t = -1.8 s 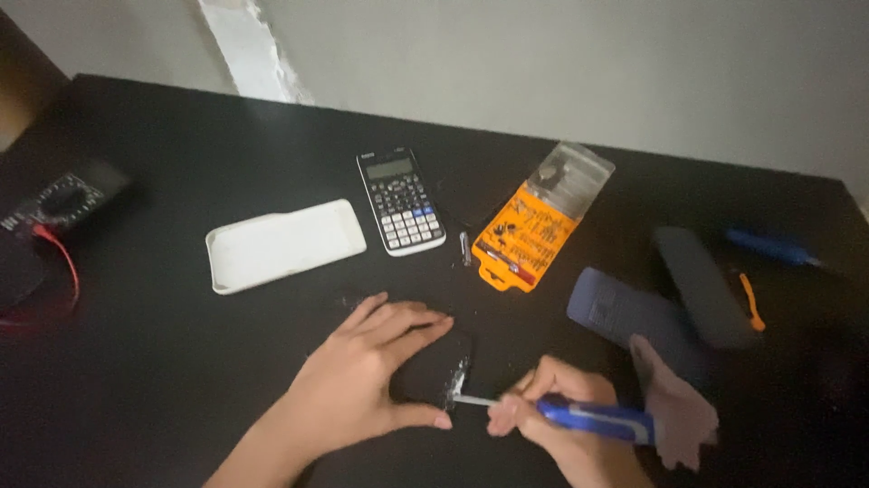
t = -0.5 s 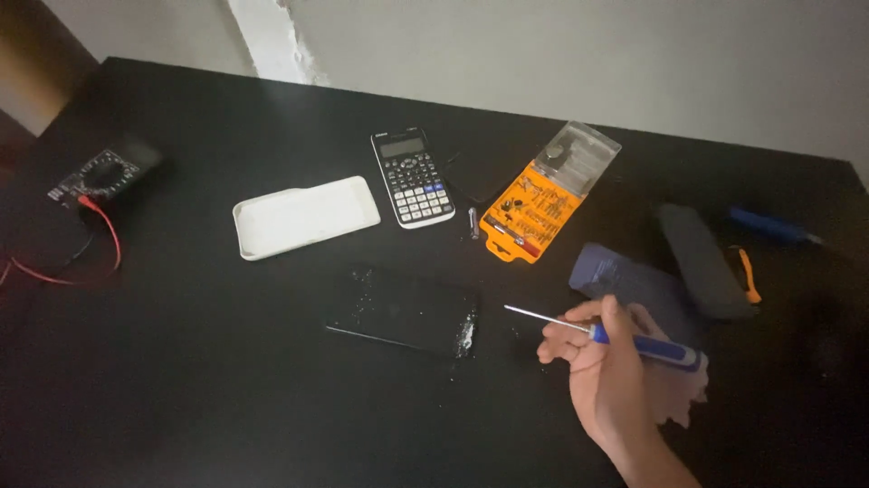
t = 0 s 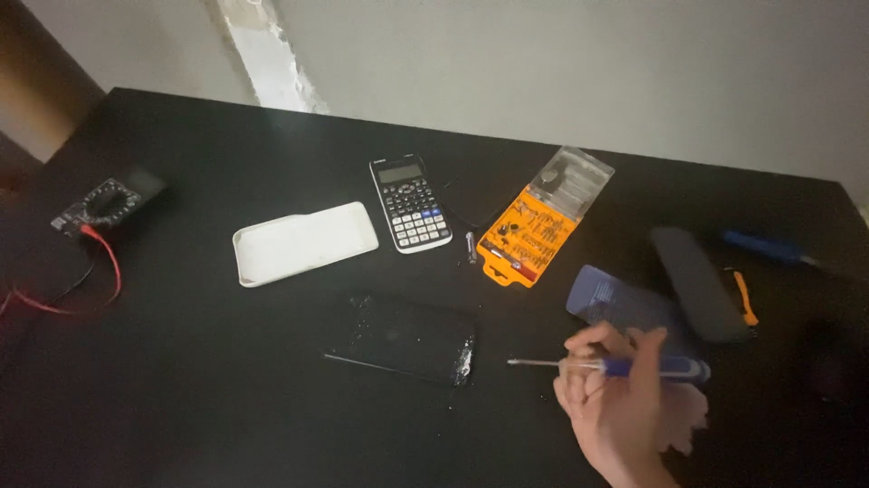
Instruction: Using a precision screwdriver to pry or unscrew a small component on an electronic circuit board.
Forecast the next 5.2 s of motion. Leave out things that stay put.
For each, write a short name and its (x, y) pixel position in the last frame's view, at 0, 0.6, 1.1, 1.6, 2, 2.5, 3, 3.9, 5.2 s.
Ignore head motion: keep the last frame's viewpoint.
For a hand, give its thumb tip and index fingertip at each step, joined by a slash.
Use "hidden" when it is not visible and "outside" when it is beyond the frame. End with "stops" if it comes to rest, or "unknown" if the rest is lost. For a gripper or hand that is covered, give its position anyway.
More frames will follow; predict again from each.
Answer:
blue-handled screwdriver with grey grip: (611, 366) (603, 364) (560, 378) (567, 407) (556, 417) (545, 413) (553, 403) (545, 406) (544, 403)
right hand: (664, 332)/(575, 359) (555, 342)/(564, 348) (576, 380)/(539, 361) (537, 406)/(541, 404) (520, 406)/(500, 381) (494, 395)/(481, 386) (478, 384)/(495, 386) (476, 380)/(491, 389) (479, 382)/(483, 388)

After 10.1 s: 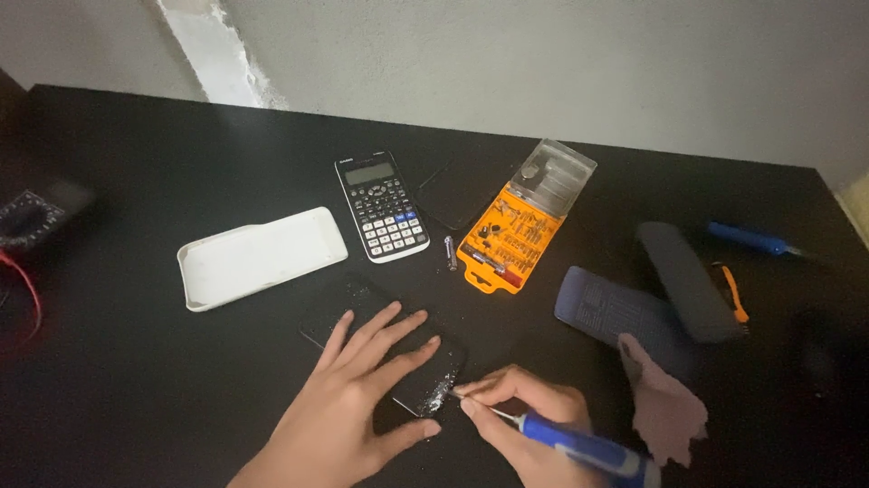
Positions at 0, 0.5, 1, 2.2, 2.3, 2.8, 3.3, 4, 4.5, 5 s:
blue-handled screwdriver with grey grip: (546, 431) (543, 435) (542, 437) (540, 440) (544, 432) (547, 434) (540, 441) (536, 448) (542, 443) (543, 442)

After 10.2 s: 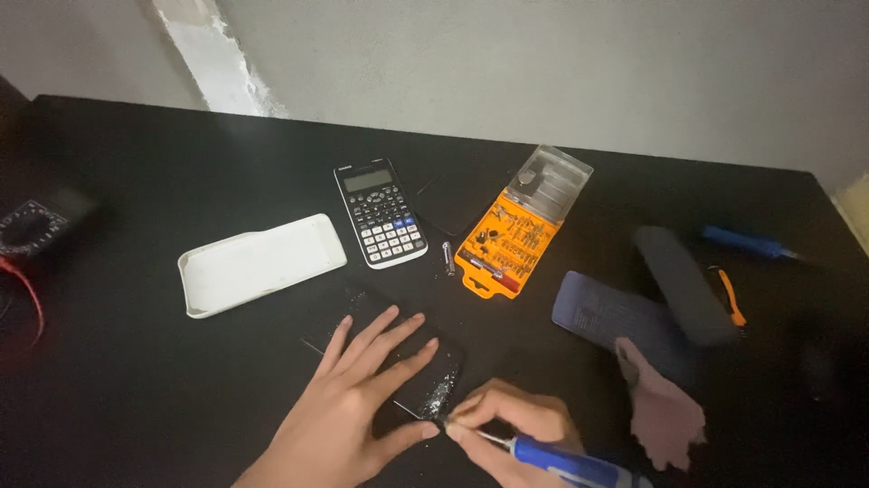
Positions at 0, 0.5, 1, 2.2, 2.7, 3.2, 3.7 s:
blue-handled screwdriver with grey grip: (538, 454) (541, 450) (544, 446) (550, 441) (588, 424) (583, 458) (601, 486)
black phone with cracked screen: (383, 355) (382, 355) (381, 357) (374, 376) stops
left hand: (437, 434)/(439, 346) (437, 434)/(439, 347) (439, 432)/(438, 346) (454, 425)/(421, 338) (466, 444)/(440, 359) (469, 448)/(460, 434) (448, 430)/(451, 429)
right hand: (446, 421)/(460, 434) (448, 416)/(463, 429) (452, 415)/(467, 427) (460, 411)/(476, 417) (493, 410)/(497, 415) (472, 453)/(480, 447) (489, 454)/(510, 454)

